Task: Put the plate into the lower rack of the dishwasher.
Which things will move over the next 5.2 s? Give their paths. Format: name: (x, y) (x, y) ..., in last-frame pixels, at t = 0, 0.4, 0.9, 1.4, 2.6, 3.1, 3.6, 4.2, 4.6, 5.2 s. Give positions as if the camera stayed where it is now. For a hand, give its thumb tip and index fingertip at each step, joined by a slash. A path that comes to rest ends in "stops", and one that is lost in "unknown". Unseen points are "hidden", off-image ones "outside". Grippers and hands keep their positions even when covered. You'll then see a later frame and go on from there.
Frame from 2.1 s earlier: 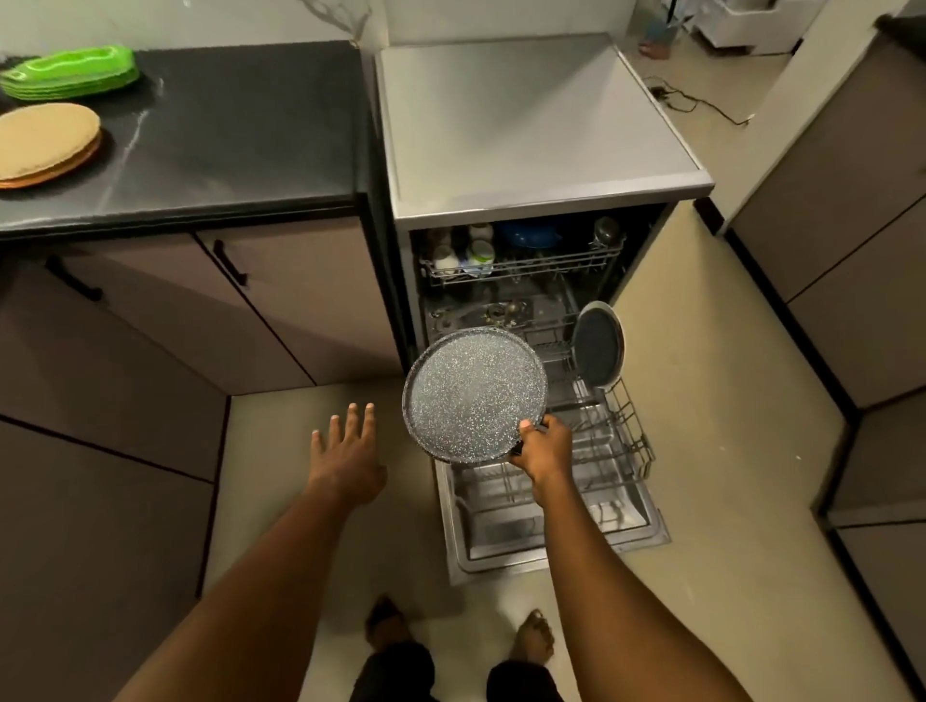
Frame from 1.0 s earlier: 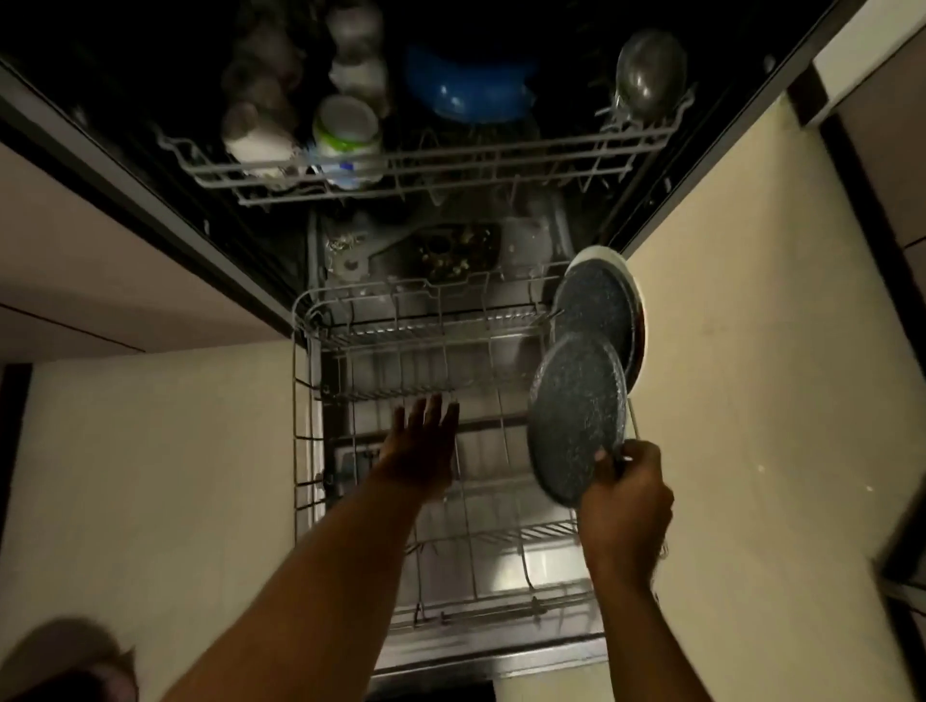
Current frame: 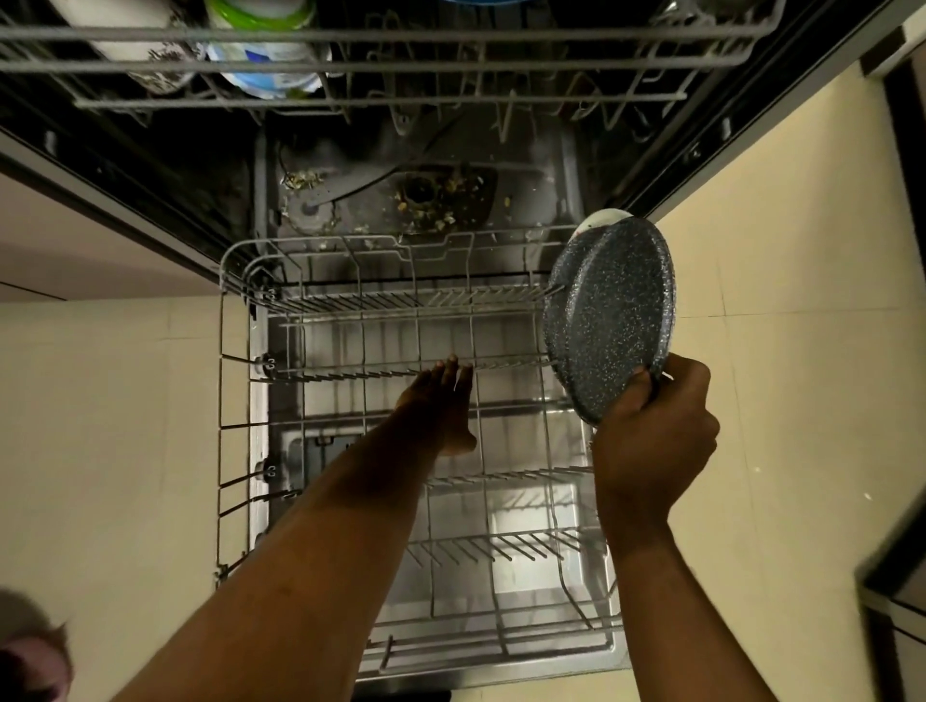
dark gray speckled plate: (618, 318) (610, 317) (598, 320) (600, 319) (588, 303) stops
left hand: (469, 433)/(468, 354) (471, 429)/(469, 352) (470, 428)/(469, 352) (472, 427)/(469, 351) (429, 442)/(434, 366) outside/(14, 505) unknown
right hand: (657, 374)/(664, 371) (643, 357)/(655, 354) (625, 348)/(639, 322) (631, 361)/(644, 343) (521, 444)/(533, 390) outside/(274, 572) unknown

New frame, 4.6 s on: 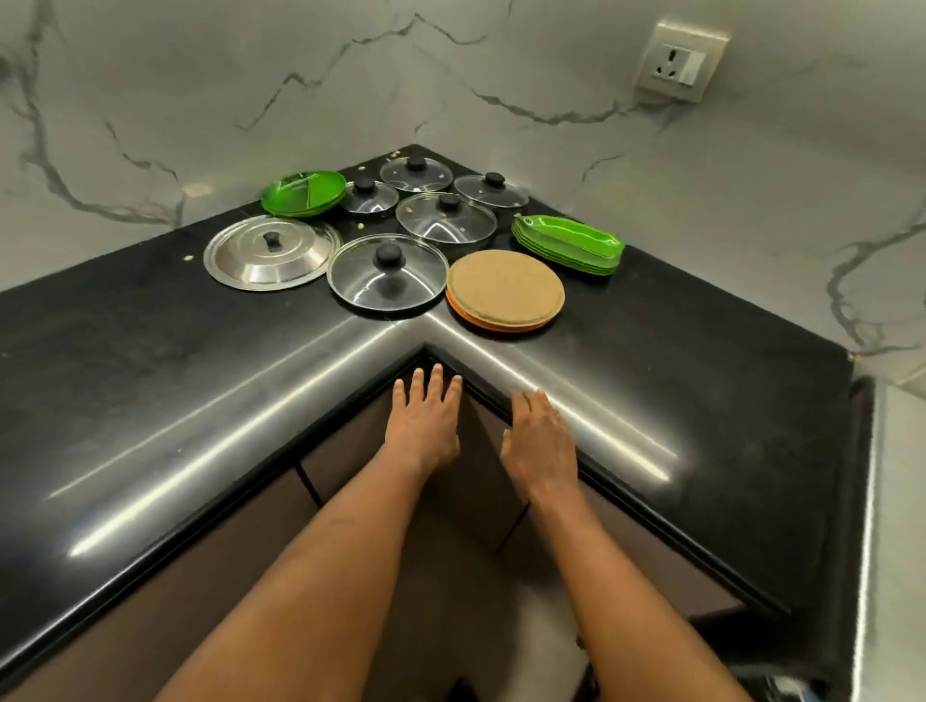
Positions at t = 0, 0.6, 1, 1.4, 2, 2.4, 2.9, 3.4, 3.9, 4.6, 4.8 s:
tan speckled plate: (505, 287) (505, 287) (504, 285) (501, 282) (557, 244) (607, 291) (607, 364) (615, 458) (594, 629) outside outside
left hand: (452, 427)/(454, 366) (423, 357)/(451, 315) (426, 344)/(443, 326) (429, 338)/(443, 329) (430, 339)/(449, 323) (442, 371)/(454, 319) (509, 394)/(514, 330) (497, 502)/(512, 414) outside/(451, 577) outside outside
right hand: (513, 427)/(517, 385) (506, 331)/(510, 298) (476, 331)/(491, 296) (483, 312)/(487, 303) (563, 262)/(565, 270) (600, 319)/(605, 322) (615, 414)/(622, 408) (639, 534)/(641, 521) outside outside outside

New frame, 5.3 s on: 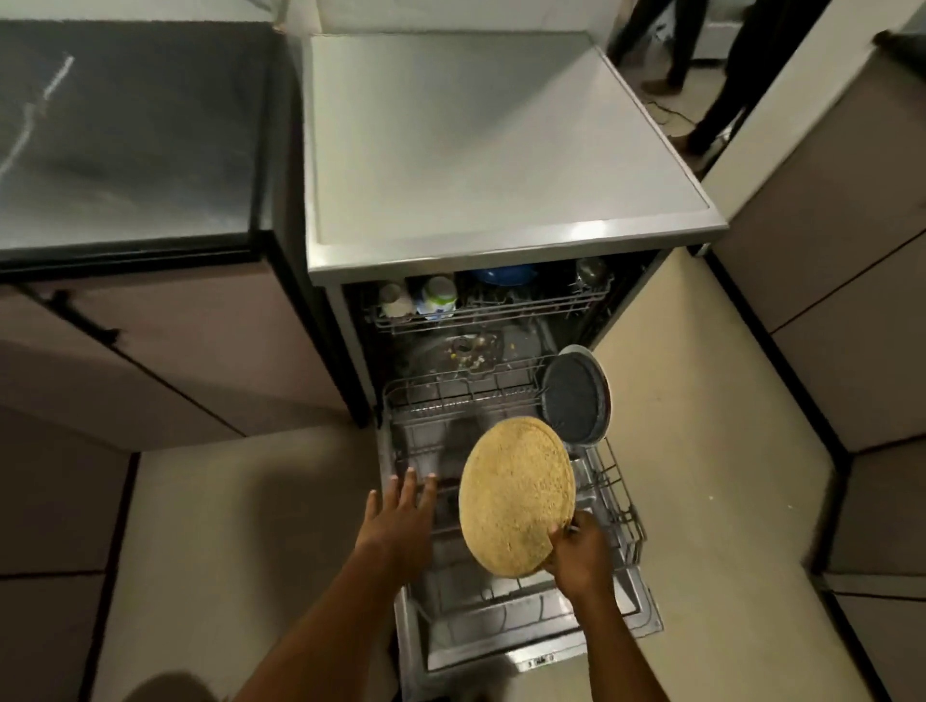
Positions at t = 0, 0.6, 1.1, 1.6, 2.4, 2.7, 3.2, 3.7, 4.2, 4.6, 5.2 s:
tan speckled plate: (517, 496) (564, 443) (582, 396) (579, 390) (573, 400) (578, 399) (567, 397) stops
left hand: (427, 530)/(431, 465) (502, 477)/(506, 435) (513, 463)/(511, 424) (514, 466)/(512, 426) (518, 464)/(512, 426) (519, 464)/(512, 426) (519, 464)/(512, 426) (507, 454)/(508, 414) (468, 472)/(449, 424) (341, 523)/(313, 462) outside
right hand: (542, 523)/(544, 520) (592, 461)/(593, 455) (602, 416)/(604, 414) (601, 401)/(604, 398) (595, 407)/(599, 404) (601, 403)/(604, 403) (590, 404)/(588, 392) (564, 427)/(569, 399) (500, 457)/(512, 417) (379, 497)/(394, 436) outside

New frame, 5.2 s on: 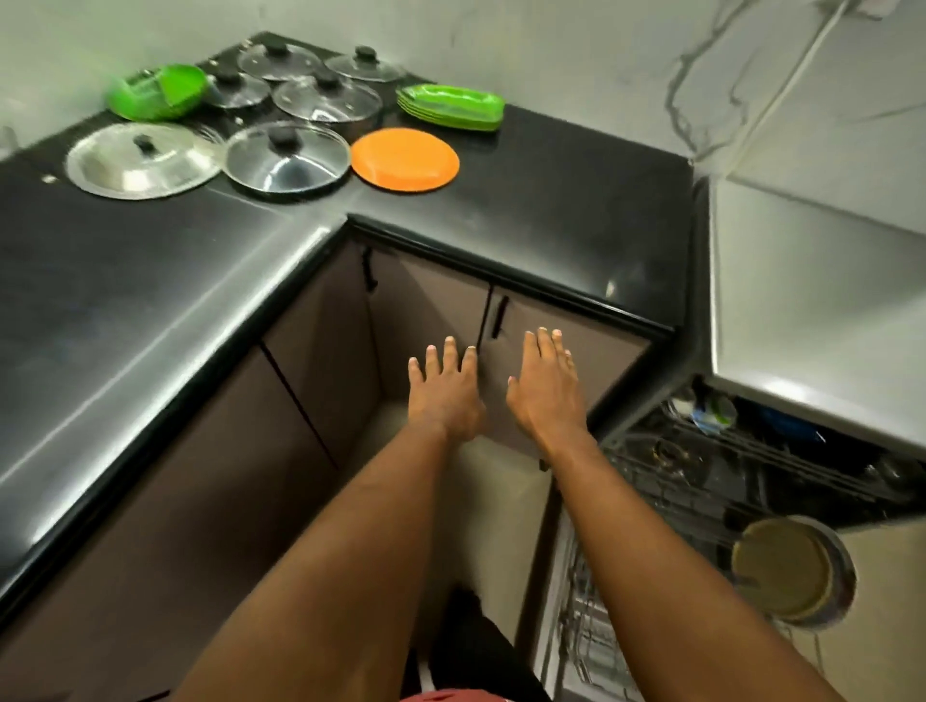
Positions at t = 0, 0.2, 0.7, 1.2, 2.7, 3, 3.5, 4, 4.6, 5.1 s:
orange plate: (405, 159) (405, 159) (405, 159) (405, 159) (421, 198) (428, 155) (485, 117) (511, 183) (526, 254) (517, 332)
left hand: (472, 389)/(463, 334) (429, 337)/(418, 283) (396, 244)/(382, 192) (351, 224)/(363, 184) (345, 220)/(353, 204) (345, 215)/(352, 202) (349, 223)/(352, 187) (417, 220)/(404, 186) (453, 294)/(432, 249) (441, 386)/(417, 327)
right hand: (512, 366)/(531, 319) (473, 313)/(489, 267) (438, 222)/(440, 184) (410, 180)/(414, 139) (392, 233)/(400, 195) (404, 157)/(423, 151) (469, 116)/(473, 133) (527, 203)/(519, 210) (558, 294)/(551, 291) (561, 380)/(554, 381)

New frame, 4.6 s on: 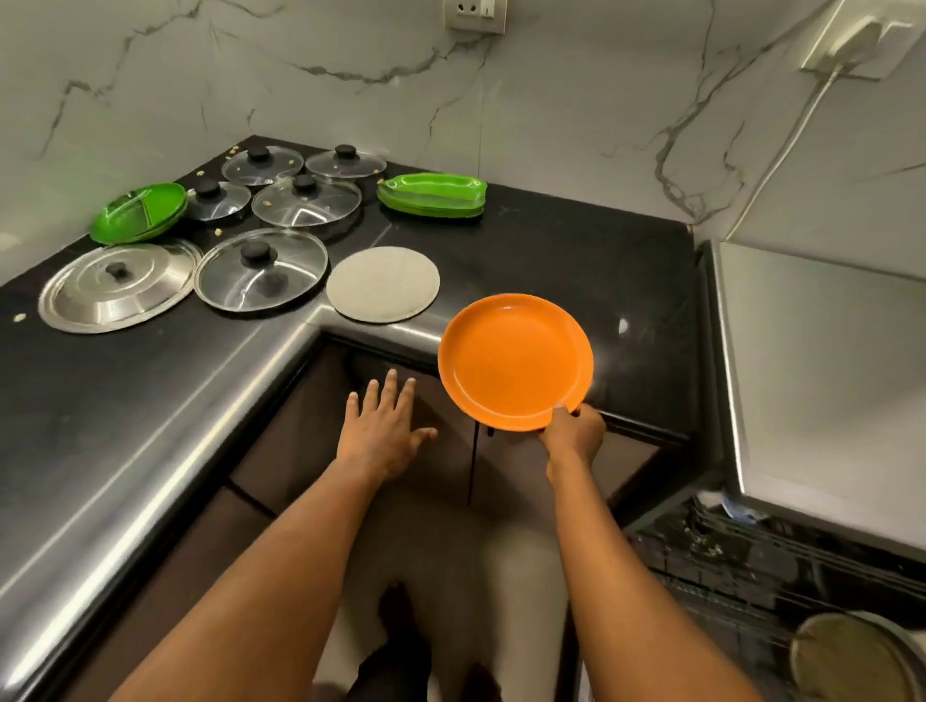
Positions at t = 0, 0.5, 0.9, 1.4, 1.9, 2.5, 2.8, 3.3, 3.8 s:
orange plate: (515, 362) (507, 458) (522, 615) outside outside outside outside (871, 700) (871, 679)
left hand: (432, 427)/(408, 374) (417, 554)/(388, 480) outside/(399, 649) outside outside outside outside/(757, 678) outside/(715, 652) outside/(714, 652)
right hand: (553, 412)/(544, 409) (561, 531)/(552, 538) outside outside outside outside outside outside outside

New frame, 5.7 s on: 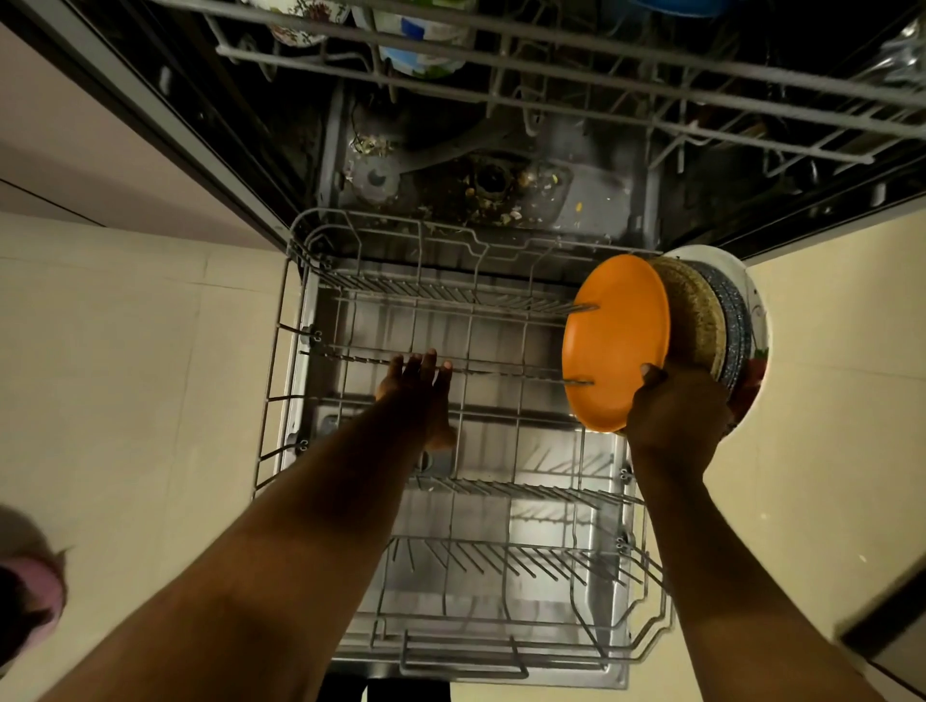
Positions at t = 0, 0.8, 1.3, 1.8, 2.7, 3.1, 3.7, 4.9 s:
left hand: (446, 430)/(447, 353) (411, 451)/(420, 364) outside/(81, 647) unknown
right hand: (659, 378)/(657, 384) (554, 461)/(587, 403) outside unknown

